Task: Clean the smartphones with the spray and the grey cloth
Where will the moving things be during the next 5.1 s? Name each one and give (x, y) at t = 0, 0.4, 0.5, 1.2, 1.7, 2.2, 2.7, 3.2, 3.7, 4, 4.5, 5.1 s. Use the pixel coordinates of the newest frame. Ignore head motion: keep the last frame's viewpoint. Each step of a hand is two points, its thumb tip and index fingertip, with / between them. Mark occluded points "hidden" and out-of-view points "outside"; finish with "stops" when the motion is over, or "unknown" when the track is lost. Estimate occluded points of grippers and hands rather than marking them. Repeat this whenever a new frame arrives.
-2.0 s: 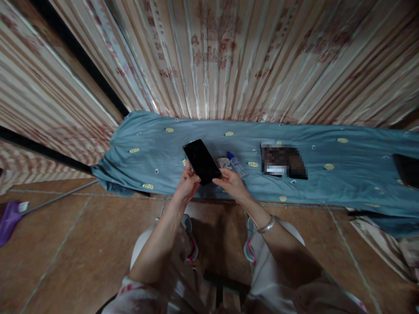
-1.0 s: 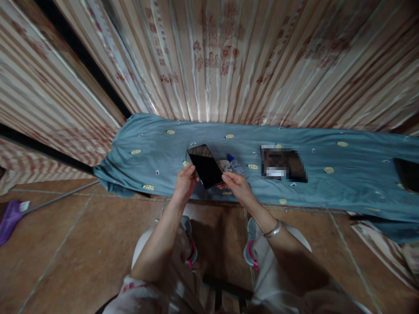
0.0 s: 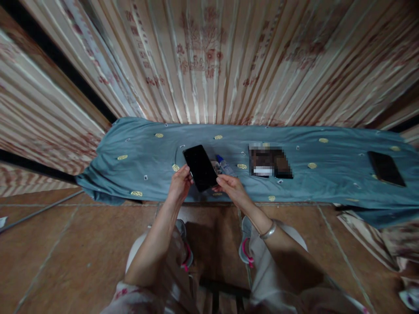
black smartphone in a dark green case: (200, 167) (206, 168) (207, 168) (210, 166) (199, 168) (191, 170) (196, 175) (207, 176) (205, 172) stops
small grey cloth: (215, 167) (215, 167) (215, 167) (215, 167) (215, 167) (211, 166) (203, 163) (212, 159) (220, 162) stops
left hand: (193, 166)/(192, 168) (198, 165)/(196, 167) (198, 165)/(197, 167) (206, 167)/(203, 164) (205, 173)/(201, 171) (182, 167)/(199, 165) (191, 171)/(201, 171) (210, 184)/(207, 171) (209, 189)/(195, 164) (208, 188)/(194, 162) (207, 188)/(194, 162) (204, 186)/(194, 160)
right hand: (216, 178)/(212, 180) (220, 177)/(215, 176) (221, 177)/(216, 175) (223, 175)/(218, 175) (207, 185)/(201, 177) (214, 171)/(208, 166) (208, 164)/(201, 158) (217, 163)/(210, 154) (217, 160)/(218, 156) (217, 160)/(217, 157) stops

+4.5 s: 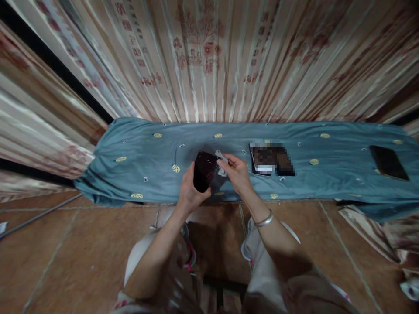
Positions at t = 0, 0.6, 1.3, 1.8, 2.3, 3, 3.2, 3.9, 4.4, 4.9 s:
black smartphone in a dark green case: (204, 171) (205, 170) (207, 181) (210, 184) (206, 180) (199, 172) (192, 167) (192, 169) (189, 169) (187, 168)
small grey cloth: (221, 163) (223, 163) (206, 160) (211, 157) (215, 161) (198, 172) (193, 182) (201, 174) (194, 181) (198, 182)
left hand: (208, 188)/(194, 162) (205, 186)/(194, 160) (211, 184)/(210, 172) (211, 185)/(217, 181) (202, 182)/(214, 178) (197, 175)/(202, 176) (186, 169)/(200, 167) (190, 171)/(197, 169) (189, 169)/(194, 169) (183, 167)/(193, 166)
right hand: (217, 160)/(217, 156) (217, 161)/(218, 159) (215, 169)/(205, 157) (217, 165)/(208, 154) (217, 160)/(212, 157) (207, 181)/(195, 169) (203, 192)/(189, 181) (207, 180)/(197, 174) (202, 189)/(191, 181) (204, 191)/(195, 184)

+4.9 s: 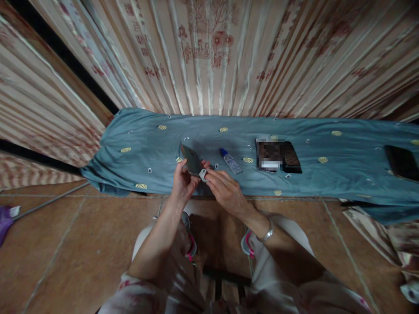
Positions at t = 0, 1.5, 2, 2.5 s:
black smartphone in a dark green case: (192, 160) (199, 162) (211, 156) (240, 151)
small grey cloth: (203, 174) (211, 162) (220, 158) (220, 158)
left hand: (187, 159)/(198, 158) (204, 168)/(203, 161) (219, 165)/(209, 154) (216, 157)/(211, 151)
right hand: (209, 184)/(199, 176) (216, 162)/(209, 157) (215, 182)/(213, 168) (248, 164)/(245, 162)

